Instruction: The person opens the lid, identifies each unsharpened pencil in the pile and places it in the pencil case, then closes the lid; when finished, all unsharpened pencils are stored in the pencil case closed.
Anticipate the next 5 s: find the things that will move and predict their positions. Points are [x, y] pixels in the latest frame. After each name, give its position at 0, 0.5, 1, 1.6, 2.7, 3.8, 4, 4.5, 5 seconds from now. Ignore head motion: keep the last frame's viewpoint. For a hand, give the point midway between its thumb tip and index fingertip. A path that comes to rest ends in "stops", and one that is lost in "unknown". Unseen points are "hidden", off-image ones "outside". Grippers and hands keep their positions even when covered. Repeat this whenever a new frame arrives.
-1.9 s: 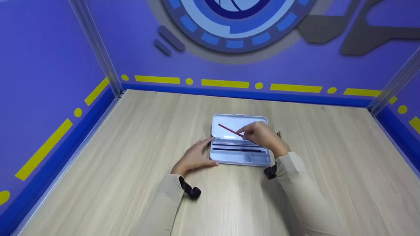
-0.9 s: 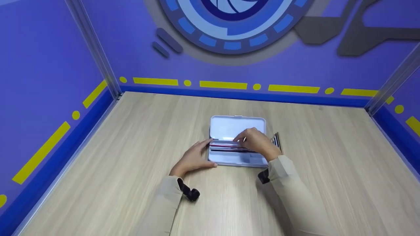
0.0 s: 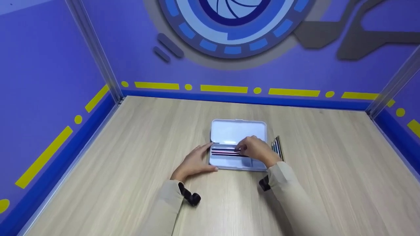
right hand: [241, 153] [242, 151] [250, 151] [275, 150] [288, 160] [289, 161] [290, 160] [290, 159] [290, 152]

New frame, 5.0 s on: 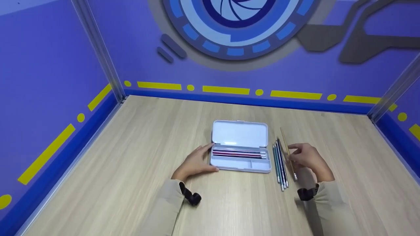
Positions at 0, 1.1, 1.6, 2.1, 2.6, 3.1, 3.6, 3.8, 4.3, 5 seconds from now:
yellow pencil: [288, 153] [262, 136] [249, 141] [240, 147] [238, 153] stops
right hand: [291, 155] [265, 141] [253, 146] [246, 151] [244, 154] [247, 153] [255, 150] [264, 147] [283, 153] [286, 161]

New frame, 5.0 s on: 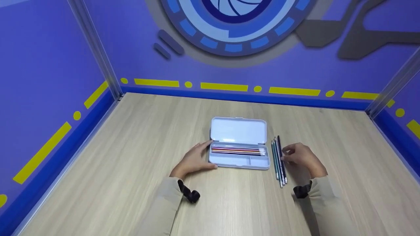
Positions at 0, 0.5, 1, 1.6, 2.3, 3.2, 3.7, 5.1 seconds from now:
dark pencil: [282, 159] [285, 157] [287, 157] [285, 148] [264, 134] [241, 141] [237, 146] [238, 149]
right hand: [284, 157] [287, 156] [287, 155] [285, 147] [267, 136] [244, 144] [239, 149] [264, 132]

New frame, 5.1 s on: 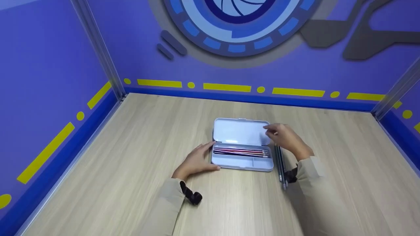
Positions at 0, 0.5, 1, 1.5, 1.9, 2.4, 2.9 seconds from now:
white pencil case: [242, 145] [242, 145] [243, 145] [243, 146] [243, 149] [242, 155] [242, 155]
right hand: [267, 134] [270, 126] [270, 126] [272, 127] [269, 135] [264, 150] [261, 163]

